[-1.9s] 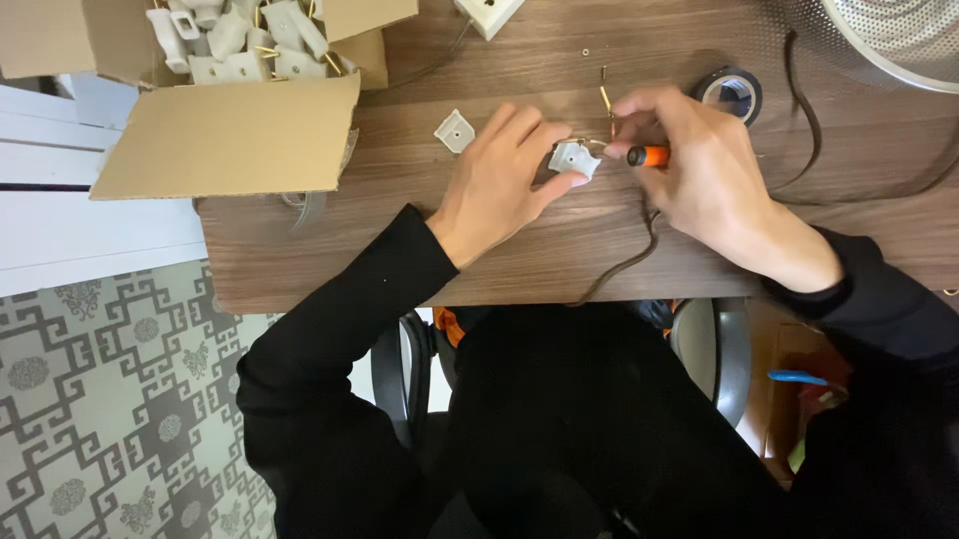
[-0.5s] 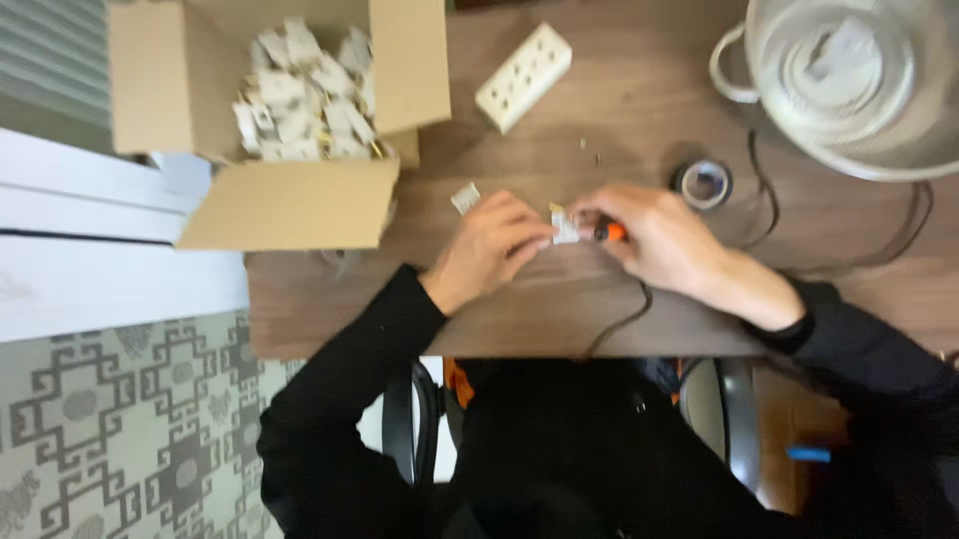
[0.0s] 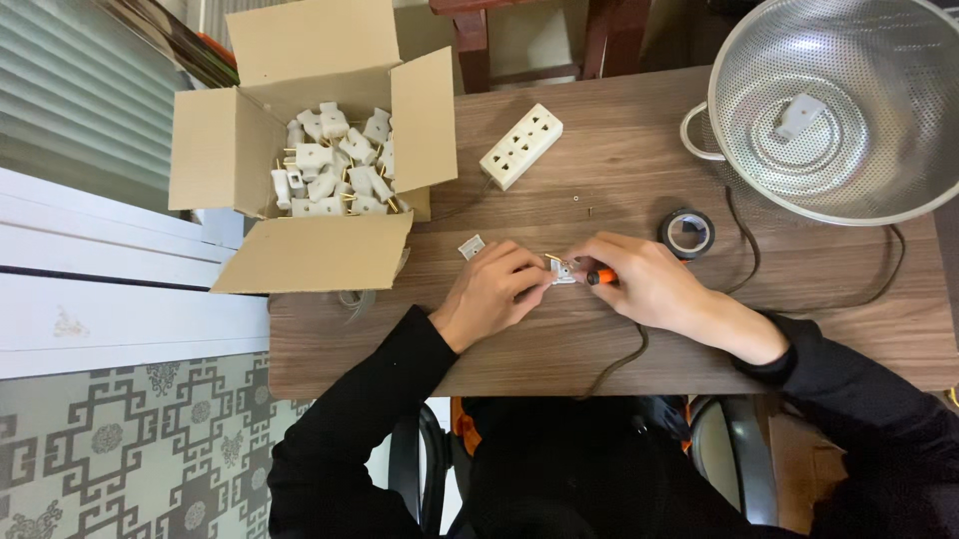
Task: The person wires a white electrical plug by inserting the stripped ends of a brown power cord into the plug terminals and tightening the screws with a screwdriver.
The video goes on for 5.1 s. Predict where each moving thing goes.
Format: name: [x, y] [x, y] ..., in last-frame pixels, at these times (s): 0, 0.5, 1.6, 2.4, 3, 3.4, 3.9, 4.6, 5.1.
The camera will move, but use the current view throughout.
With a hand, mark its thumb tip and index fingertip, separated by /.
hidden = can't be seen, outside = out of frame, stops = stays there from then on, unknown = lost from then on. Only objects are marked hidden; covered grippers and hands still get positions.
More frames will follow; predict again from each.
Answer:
orange and black screwdriver: [611, 275] [625, 274] [610, 277] [612, 274] [630, 269] [632, 265] [652, 268] stops
right hand: [578, 281]/[571, 262] [578, 282]/[577, 266] [575, 286]/[569, 260] [574, 280]/[571, 260] [577, 279]/[575, 260] [583, 278]/[581, 268] [590, 283]/[593, 267] [595, 280]/[594, 272] [611, 278]/[584, 265]

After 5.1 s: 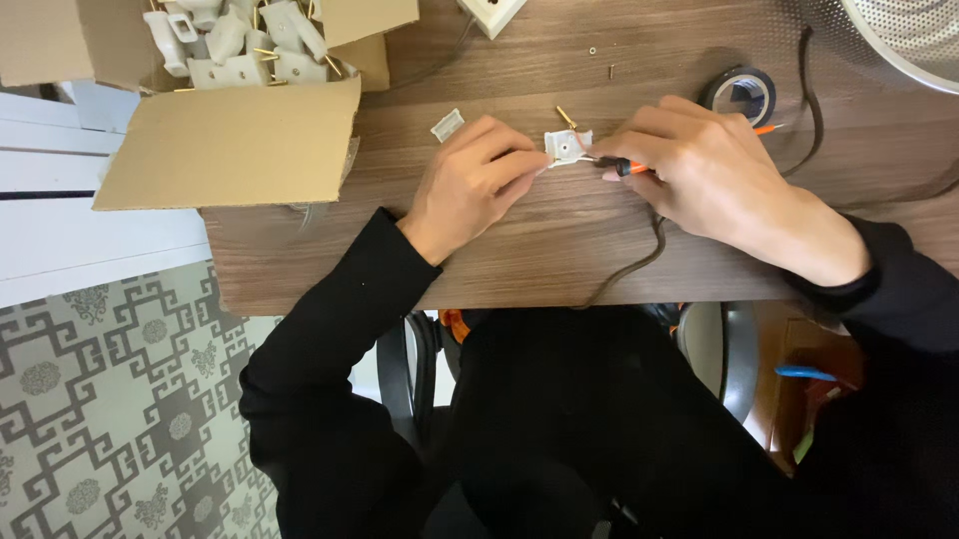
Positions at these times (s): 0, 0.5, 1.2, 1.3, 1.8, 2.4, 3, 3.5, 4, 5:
orange and black screwdriver: [683, 153] [685, 145] [680, 157] [681, 158] [685, 149] [658, 122] [654, 125] [650, 128] stops
left hand: [534, 164]/[546, 162] [551, 164]/[543, 167] [544, 161]/[537, 173] [546, 161]/[537, 173] [549, 159]/[532, 175] [550, 161]/[541, 172] stops
right hand: [631, 166]/[600, 150] [600, 168]/[601, 129] [602, 175]/[608, 147] [604, 174]/[607, 151] [646, 161]/[592, 152] [566, 126]/[580, 116] [567, 127]/[570, 126] [574, 132]/[565, 133] [577, 135]/[560, 140] [554, 138]/[555, 133]

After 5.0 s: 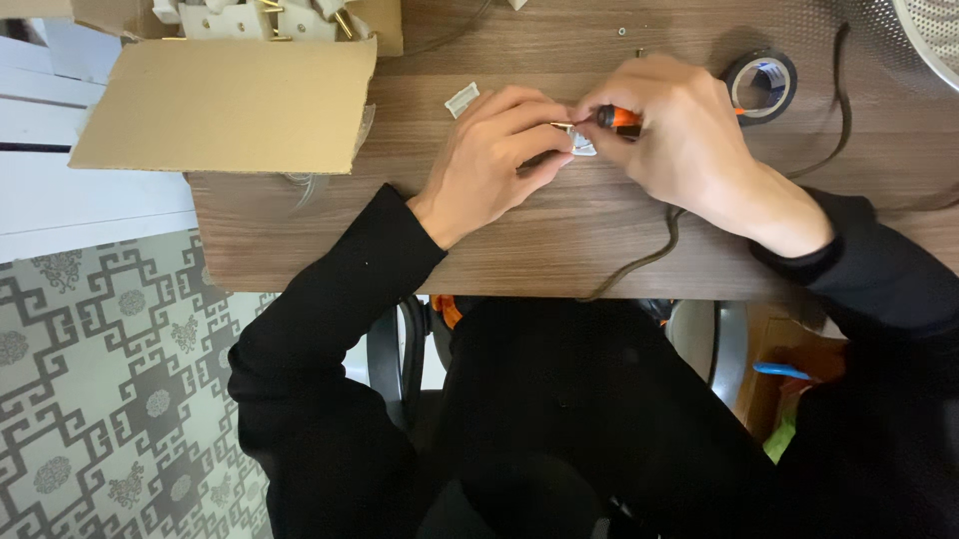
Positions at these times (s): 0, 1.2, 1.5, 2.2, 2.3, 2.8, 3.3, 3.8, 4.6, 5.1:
orange and black screwdriver: [671, 115] [670, 113] [675, 124] [688, 140] [689, 137] [689, 137] [688, 133] [690, 132] [695, 136] [701, 128]
left hand: [570, 147]/[563, 154] [568, 131]/[563, 125] [563, 126]/[561, 128] [554, 129]/[557, 131] [560, 155]/[551, 139] [549, 136]/[552, 153] [555, 139]/[560, 145] [556, 139]/[563, 146] [563, 141]/[554, 153] [538, 140]/[529, 116]
right hand: [575, 123]/[578, 117] [579, 132]/[583, 124] [596, 127]/[591, 121] [603, 152]/[579, 135] [607, 145]/[577, 135] [606, 141]/[582, 133] [619, 148]/[580, 131] [626, 143]/[579, 129] [634, 132]/[583, 144] [616, 142]/[582, 148]

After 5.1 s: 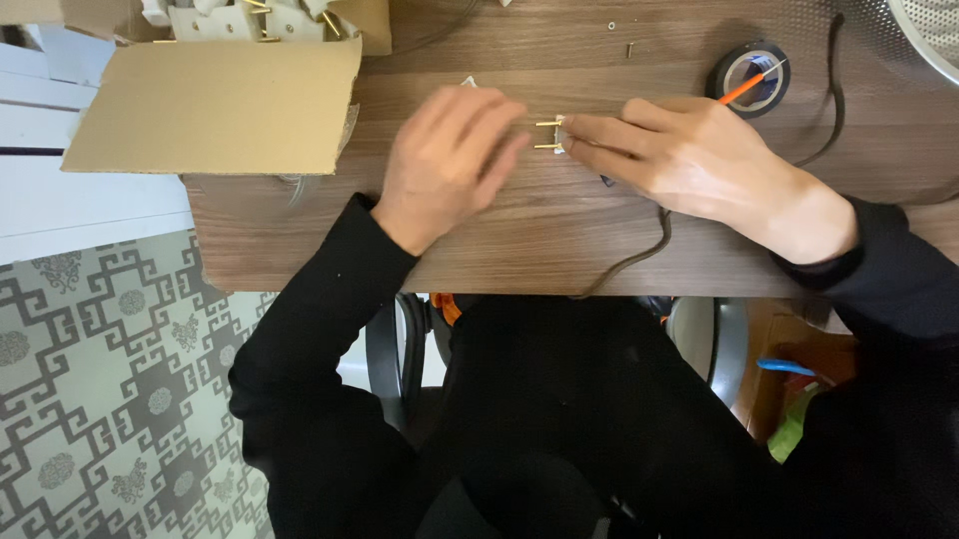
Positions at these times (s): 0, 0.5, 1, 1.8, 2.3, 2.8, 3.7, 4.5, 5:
white plug housing half: [469, 84] [467, 105] [524, 121] [503, 110] hidden hidden hidden hidden hidden
orange and black screwdriver: [694, 121] [693, 121] [696, 121] [696, 119] [697, 120] [708, 119] [711, 115] [718, 119] [701, 126]
left hand: [529, 135]/[519, 111] [487, 115]/[459, 59] [517, 129]/[511, 118] [489, 123]/[492, 116] [545, 122]/[541, 119] [541, 131]/[543, 133] [544, 133]/[538, 145] [562, 168]/[539, 151] [558, 165]/[535, 153]
right hand: [609, 136]/[574, 143] [614, 133]/[576, 143] [609, 142]/[572, 141] [605, 136]/[568, 140] [605, 128]/[571, 142] [600, 146]/[583, 125] [635, 122]/[592, 134] [633, 132]/[615, 141] [641, 140]/[572, 151]

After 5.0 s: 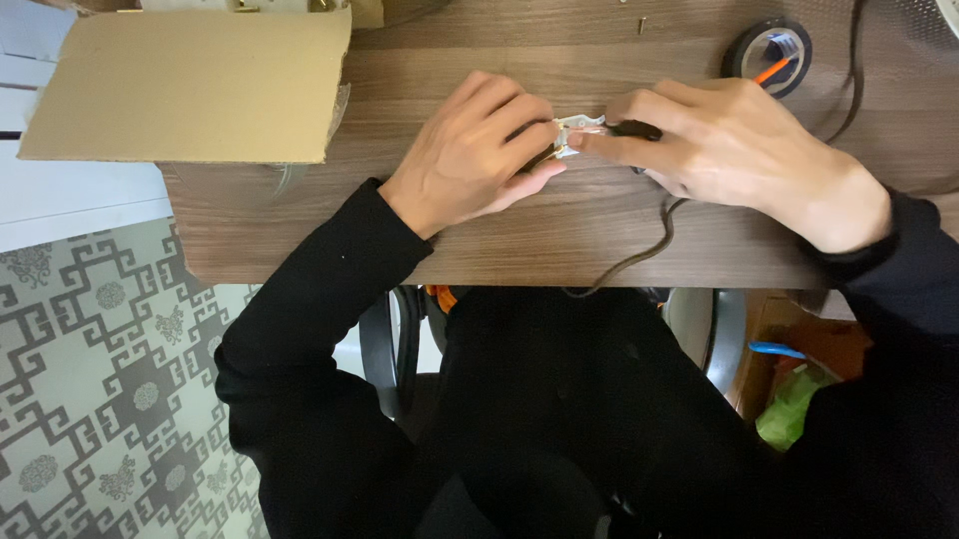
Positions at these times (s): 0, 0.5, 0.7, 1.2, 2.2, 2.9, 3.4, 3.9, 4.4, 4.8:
white plug housing half: [578, 135] [579, 137] [578, 136] [576, 135] [572, 135] [562, 101] [560, 81] stops
white plug housing half: hidden hidden hidden hidden [496, 78] [508, 101] [518, 142] [584, 159] [596, 138] [592, 140]
orange and black screwdriver: [716, 112] [717, 113] [718, 112] [738, 113] [724, 115] [693, 100] [696, 87] [739, 101] [737, 116] [721, 130]
left hand: [564, 153]/[540, 140] [567, 155]/[551, 136] [554, 138]/[553, 133] [570, 156]/[560, 104] [471, 73]/[501, 52] [489, 97]/[516, 85] [505, 125]/[532, 109] [578, 184]/[601, 138] [544, 131]/[550, 91] [570, 124]/[578, 67]
right hand: [651, 126]/[579, 138] [668, 121]/[581, 139] [666, 115]/[583, 139] [622, 152]/[615, 120] [612, 153]/[601, 121] [588, 108]/[593, 86] [635, 82]/[597, 57] [665, 82]/[676, 59] [675, 98]/[665, 73] [667, 136]/[603, 131]

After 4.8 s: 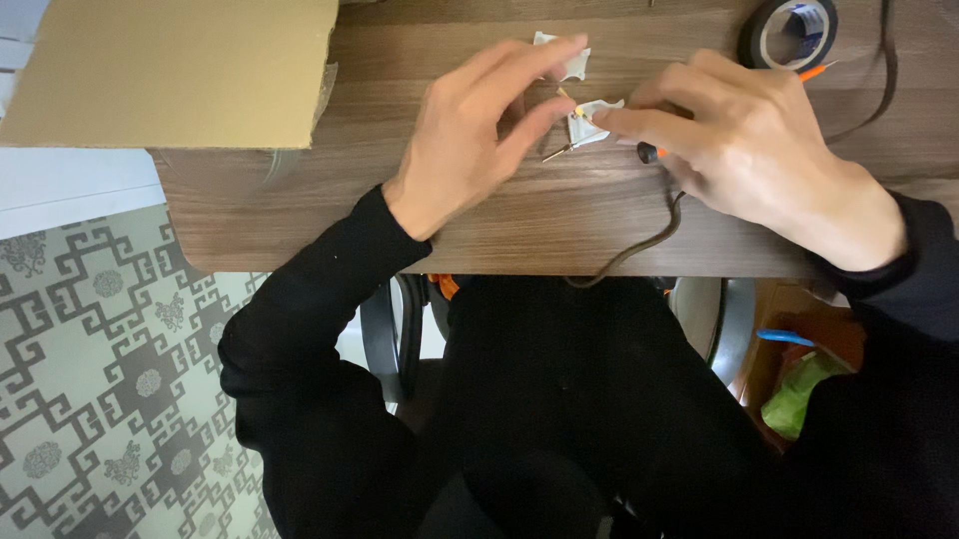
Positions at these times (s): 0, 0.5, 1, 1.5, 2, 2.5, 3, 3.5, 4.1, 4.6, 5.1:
white plug housing half: [593, 123] [594, 122] [592, 118] [593, 115] [582, 107] [572, 105] [574, 120] [579, 132] [572, 133] stops
orange and black screwdriver: [733, 111] [743, 106] [744, 108] [737, 105] [722, 95] [688, 91] [679, 104] [692, 108] [683, 115] [709, 122] [704, 123]
brown power cord with brass pins: [676, 210] [674, 209] [672, 207] [673, 206] [674, 208] [673, 207] [671, 210] [670, 217] stops
left hand: [570, 105]/[578, 43] [569, 114]/[576, 101] [575, 147]/[576, 107] [563, 126]/[563, 131] [557, 122]/[563, 112] [561, 132]/[553, 93] [567, 139]/[556, 112] [576, 153]/[560, 122] [560, 118]/[559, 115] [559, 111]/[542, 126] [555, 107]/[539, 123]
right hand: [675, 118]/[606, 113] [681, 105]/[629, 104] [675, 110]/[632, 112] [674, 110]/[630, 107] [617, 108]/[619, 87] [590, 91]/[600, 80] [591, 105]/[597, 108] [601, 116]/[603, 113] [607, 123]/[596, 123] [592, 144]/[583, 125] [598, 138]/[585, 121]

